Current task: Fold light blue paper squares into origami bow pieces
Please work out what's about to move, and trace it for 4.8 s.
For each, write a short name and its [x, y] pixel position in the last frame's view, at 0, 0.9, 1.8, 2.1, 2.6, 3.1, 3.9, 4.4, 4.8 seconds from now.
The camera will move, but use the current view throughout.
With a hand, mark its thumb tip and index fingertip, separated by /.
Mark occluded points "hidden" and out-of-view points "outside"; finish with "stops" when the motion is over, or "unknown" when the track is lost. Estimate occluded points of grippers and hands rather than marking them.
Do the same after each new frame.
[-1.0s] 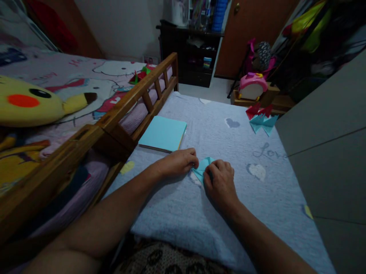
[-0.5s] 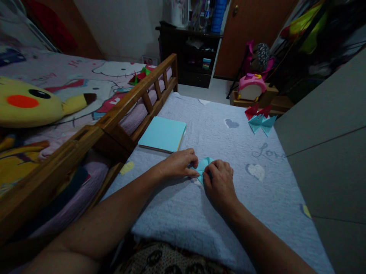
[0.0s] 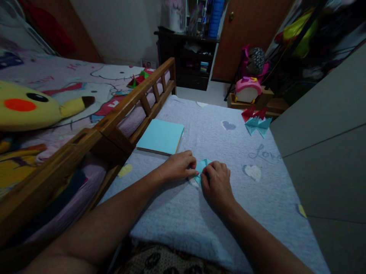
left hand: [196, 173]/[193, 170] [191, 171]/[193, 171] [191, 174]/[193, 170] [189, 174]/[192, 170] [195, 173]/[193, 170] [191, 170]/[192, 171] [188, 168]/[192, 171] [192, 172]/[192, 172] [191, 171]/[192, 172]

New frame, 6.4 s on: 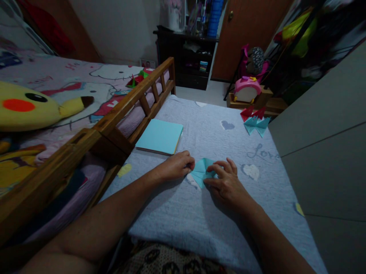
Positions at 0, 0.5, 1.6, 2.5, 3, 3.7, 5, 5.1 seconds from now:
light blue folded origami paper: [202, 170] [204, 171] [203, 170] [202, 169] [202, 175] [210, 173] stops
left hand: [188, 169]/[191, 171] [189, 169]/[192, 172] [189, 169]/[192, 171] [207, 175]/[210, 153] [209, 168]/[209, 168] [199, 173]/[209, 154] [210, 181]/[211, 176] [210, 181]/[212, 176]
right hand: [210, 182]/[203, 186] [216, 175]/[222, 159] [212, 180]/[218, 155] [208, 176]/[209, 180] [210, 175]/[209, 181] [214, 169]/[214, 170] [209, 176]/[205, 173] [210, 174]/[205, 172]

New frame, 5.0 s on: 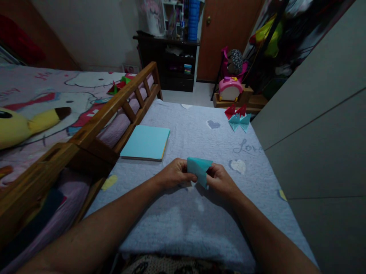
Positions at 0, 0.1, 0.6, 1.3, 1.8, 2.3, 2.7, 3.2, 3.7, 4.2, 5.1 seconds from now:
left hand: [198, 181]/[200, 176] [199, 181]/[200, 176] [199, 182]/[200, 178] [198, 181]/[200, 175] [199, 181]/[200, 175] [200, 178]/[200, 177] [199, 175]/[195, 178] [196, 171]/[198, 161] [194, 168]/[201, 162] [200, 172]/[193, 176] [200, 173]/[192, 178]
right hand: [197, 176]/[193, 174] [197, 174]/[194, 173] [198, 173]/[196, 174] [209, 168]/[206, 168] [208, 164]/[209, 171] [207, 166]/[208, 173] [208, 166]/[209, 175] [206, 165]/[205, 156] [202, 171]/[203, 173] [201, 169]/[204, 170] [204, 164]/[204, 171]

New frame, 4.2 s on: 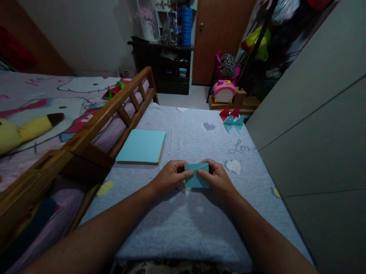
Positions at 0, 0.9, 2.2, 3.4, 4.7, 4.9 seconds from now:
light blue folded origami paper: [197, 175] [197, 177] [191, 162] stops
left hand: [196, 174]/[189, 178] [196, 175]/[188, 180] [189, 170]/[188, 162] [187, 170]/[191, 168] [191, 171]/[192, 170] [192, 171]/[192, 171]
right hand: [197, 171]/[200, 172] [200, 166]/[200, 173] [203, 167]/[202, 164] stops

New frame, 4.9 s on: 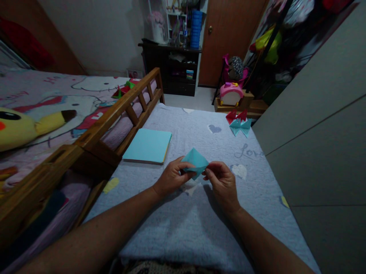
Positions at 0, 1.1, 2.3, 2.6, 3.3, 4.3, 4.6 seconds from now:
left hand: [197, 173]/[197, 173] [195, 178]/[197, 180] [190, 174]/[196, 174] stops
right hand: [206, 169]/[207, 168] [205, 181]/[200, 182] [206, 172]/[205, 171] [206, 173]/[201, 170] [204, 176]/[196, 169] [202, 176]/[193, 169] [201, 176]/[194, 172]

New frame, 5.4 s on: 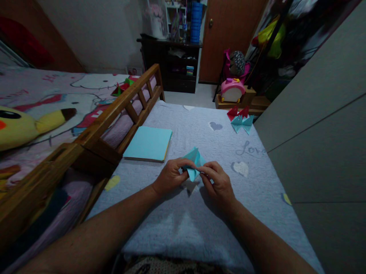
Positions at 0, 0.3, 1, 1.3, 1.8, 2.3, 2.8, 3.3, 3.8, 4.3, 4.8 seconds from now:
light blue folded origami paper: [194, 164] [194, 164] [197, 167] [197, 171] [198, 174] [201, 179] [203, 182] [203, 178] [204, 176] [204, 174] [202, 177]
left hand: [191, 172]/[196, 170] [190, 172]/[197, 171] [191, 176]/[196, 176] [192, 178]/[197, 179] [194, 181]/[198, 183] [196, 183]/[200, 188] [197, 185]/[199, 190] [198, 187]/[200, 190] [197, 184]/[201, 188] [196, 184]/[200, 186] [195, 175]/[200, 175]
right hand: [202, 174]/[194, 169] [202, 174]/[195, 172] [208, 167]/[207, 167] [207, 168]/[203, 170] [206, 169]/[206, 173] [209, 169]/[208, 164] [211, 167]/[212, 173] [210, 169]/[205, 168] [209, 167]/[206, 168] [209, 166]/[206, 168] [207, 165]/[204, 170]

